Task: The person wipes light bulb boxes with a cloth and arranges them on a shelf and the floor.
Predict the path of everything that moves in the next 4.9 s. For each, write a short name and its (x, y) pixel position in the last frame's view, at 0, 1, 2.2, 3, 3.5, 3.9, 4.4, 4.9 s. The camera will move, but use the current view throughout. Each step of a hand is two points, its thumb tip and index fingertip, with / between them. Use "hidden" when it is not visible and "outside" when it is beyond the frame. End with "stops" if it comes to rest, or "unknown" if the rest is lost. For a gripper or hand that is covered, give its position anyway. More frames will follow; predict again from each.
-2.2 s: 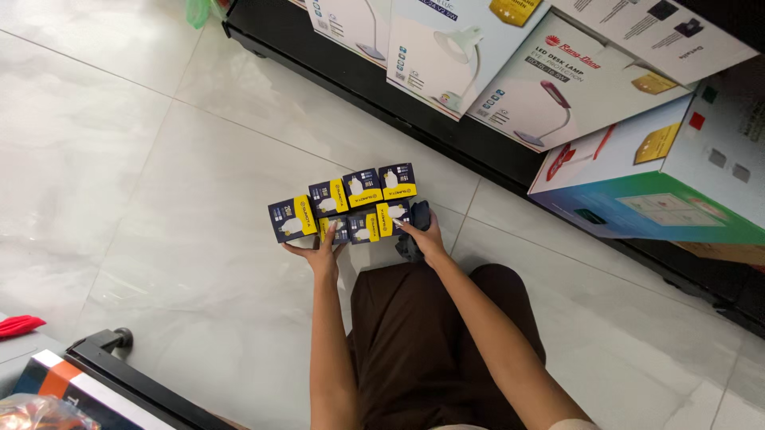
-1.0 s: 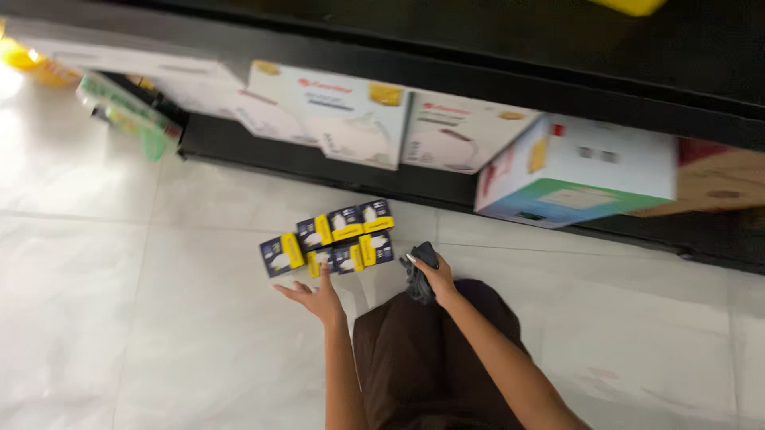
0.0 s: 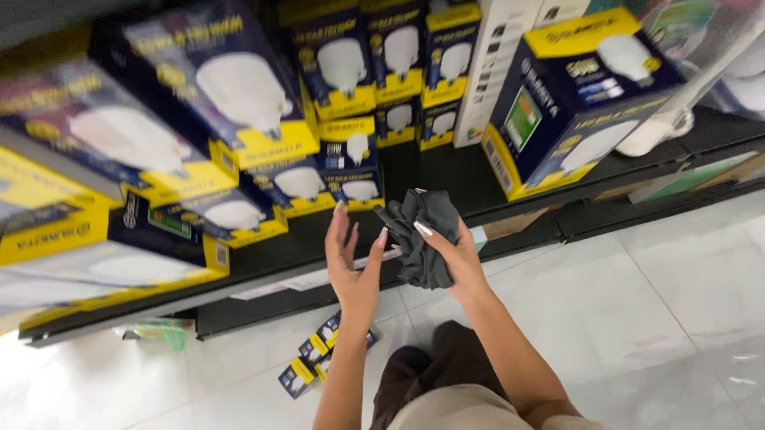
dark gray cloth: (422, 236) (443, 189) (451, 188) (448, 194) (446, 192) (445, 194) (443, 142) (443, 137)
small navy and yellow bulb box: (451, 55) hidden hidden hidden hidden hidden hidden (403, 141)
left hand: (379, 239)/(340, 209) (413, 160)/(390, 140) (406, 161)/(410, 148) (393, 170)/(399, 155) (413, 168)/(395, 152) (418, 170)/(399, 151) (411, 137)/(401, 114) (416, 140)/(397, 108)
right hand: (425, 231)/(428, 202) (435, 182)/(447, 153) (468, 175)/(449, 161) (462, 189)/(448, 172) (438, 189)/(455, 164) (434, 191)/(448, 166) (426, 139)/(441, 106) (435, 144)/(455, 92)

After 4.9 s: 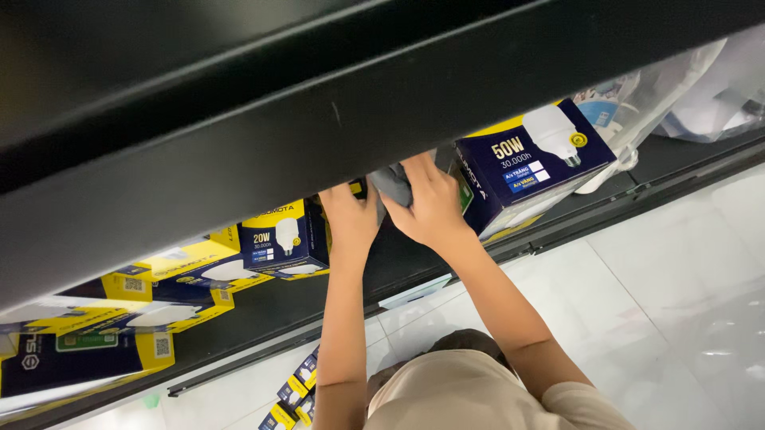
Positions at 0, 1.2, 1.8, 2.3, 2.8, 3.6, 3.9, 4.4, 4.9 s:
dark gray cloth: (392, 186) (424, 245) (388, 286) (419, 263) (419, 270) (437, 227) (424, 254) (409, 255) (428, 268)
small navy and yellow bulb box: (357, 188) (375, 214) (359, 242) (381, 275) (381, 276) (397, 268) (385, 265) (378, 261) (371, 270)
left hand: (372, 182)/(347, 155) (380, 248)/(329, 212) (348, 257)/(328, 235) (346, 269)/(353, 241) (363, 269)/(370, 249) (359, 271)/(341, 227) (356, 260)/(365, 233) (364, 261)/(362, 234) (372, 280)/(358, 244)
right hand: (386, 192)/(396, 144) (447, 239)/(438, 201) (380, 317)/(368, 291) (410, 280)/(420, 249) (418, 282)/(413, 254) (427, 239)/(431, 207) (413, 265)/(425, 231) (408, 272)/(410, 231) (413, 278)/(422, 238)

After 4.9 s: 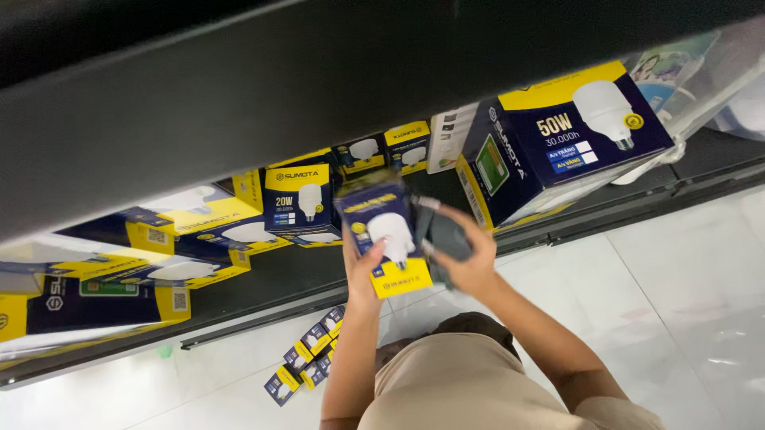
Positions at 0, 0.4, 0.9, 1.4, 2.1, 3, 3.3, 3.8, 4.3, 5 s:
dark gray cloth: (442, 239) (409, 218) (408, 258) (409, 229) (418, 263) (458, 252) (467, 254) (404, 297) (369, 328) (352, 359)
small navy and yellow bulb box: (384, 236) (381, 220) (373, 215) (381, 223) (371, 213) (387, 216) (402, 238) (339, 308) (327, 339) (329, 367)
left hand: (384, 246)/(371, 209) (364, 223)/(372, 209) (350, 227)/(355, 213) (366, 233)/(389, 216) (345, 230)/(369, 208) (391, 241)/(359, 207) (412, 275)/(367, 226) (367, 341)/(315, 291) (345, 356)/(301, 325) (330, 375)/(322, 365)
right hand: (426, 248)/(439, 207) (408, 245)/(407, 206) (402, 286)/(394, 249) (410, 241)/(412, 202) (402, 289)/(391, 261) (447, 254)/(457, 224) (458, 249)/(463, 211) (396, 299)/(390, 261) (363, 332)/(355, 302) (342, 359)/(344, 345)

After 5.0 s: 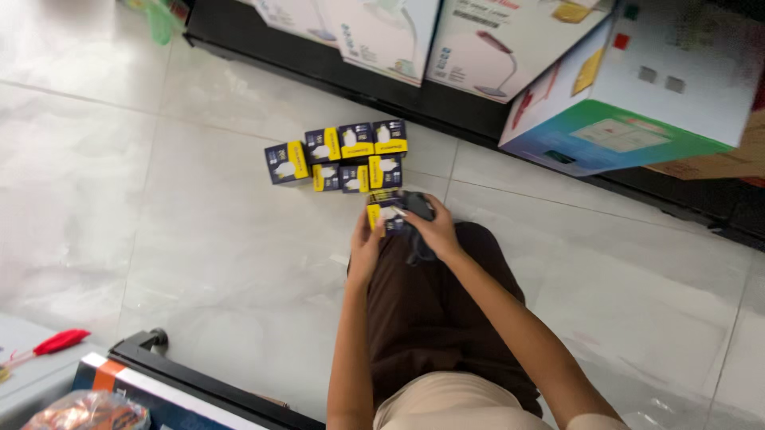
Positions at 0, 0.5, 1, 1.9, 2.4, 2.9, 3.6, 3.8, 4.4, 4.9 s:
dark gray cloth: (417, 221) (356, 229) (345, 226) (456, 255) outside hidden outside outside hidden hidden
small navy and yellow bulb box: (386, 213) (329, 221) (322, 212) (340, 302) hidden hidden hidden hidden hidden hidden
left hand: (384, 223)/(374, 203) (320, 222)/(317, 214) (313, 209)/(312, 204) (453, 248)/(424, 180) outside unknown
right hand: (407, 213)/(416, 198) (343, 218)/(348, 212) (334, 211)/(341, 204) (449, 245)/(452, 214) outside unknown

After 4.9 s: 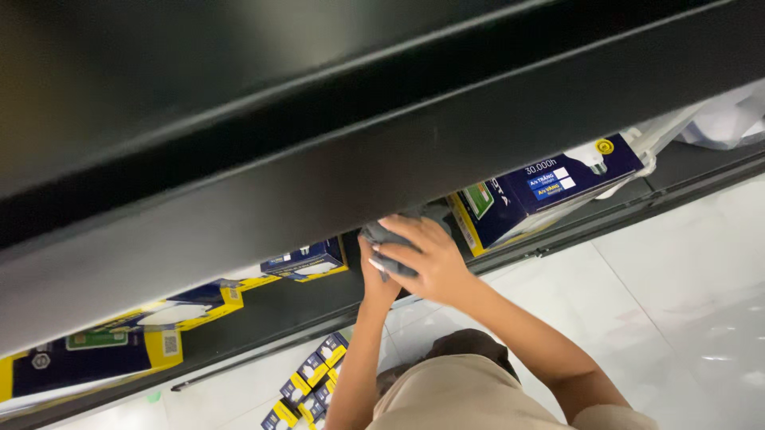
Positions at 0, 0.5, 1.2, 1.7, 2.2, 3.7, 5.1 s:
dark gray cloth: (397, 242) (401, 256) (426, 236) (410, 239) (413, 235) (414, 219) (423, 259)
small navy and yellow bulb box: hidden hidden (386, 225) (379, 227) (377, 221) (382, 217) (388, 251)
left hand: (406, 246)/(382, 222) (410, 249)/(382, 224) (389, 224)/(363, 199) (375, 225)/(375, 214) (369, 218)/(349, 194) (396, 238)/(355, 214) (395, 244)/(390, 231)
right hand: (383, 264)/(383, 247) (392, 265)/(388, 242) (430, 221)/(435, 205) (406, 226)/(405, 207) (412, 223)/(413, 206) (418, 216)/(416, 188) (423, 252)/(427, 223)

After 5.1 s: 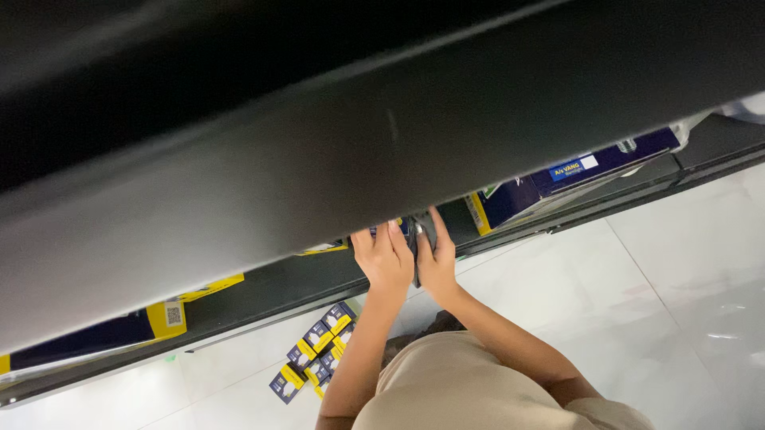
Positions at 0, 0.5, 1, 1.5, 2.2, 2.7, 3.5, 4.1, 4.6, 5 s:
dark gray cloth: (421, 239) (418, 228) (440, 217) (424, 212) (420, 234) (434, 211) (442, 213) (440, 222) (466, 230) (420, 258)
small navy and yellow bulb box: (385, 228) (382, 202) (386, 211) (385, 213) (380, 214) (396, 200) (394, 201) (390, 218) (393, 226) (372, 225)
left hand: (393, 224)/(388, 209) (402, 215)/(391, 188) (413, 224)/(387, 193) (406, 223)/(383, 203) (395, 225)/(375, 200) (399, 207)/(386, 182) (384, 203)/(376, 192) (354, 216)/(385, 198) (359, 266)/(361, 226) (356, 254)/(325, 228)
right hand: (422, 232)/(427, 202) (419, 227)/(424, 190) (446, 224)/(475, 177) (416, 215)/(438, 181) (419, 238)/(433, 200) (433, 225)/(451, 198) (422, 250)/(412, 223) (424, 245)/(448, 213) (453, 234)/(480, 203) (421, 292)/(423, 269)

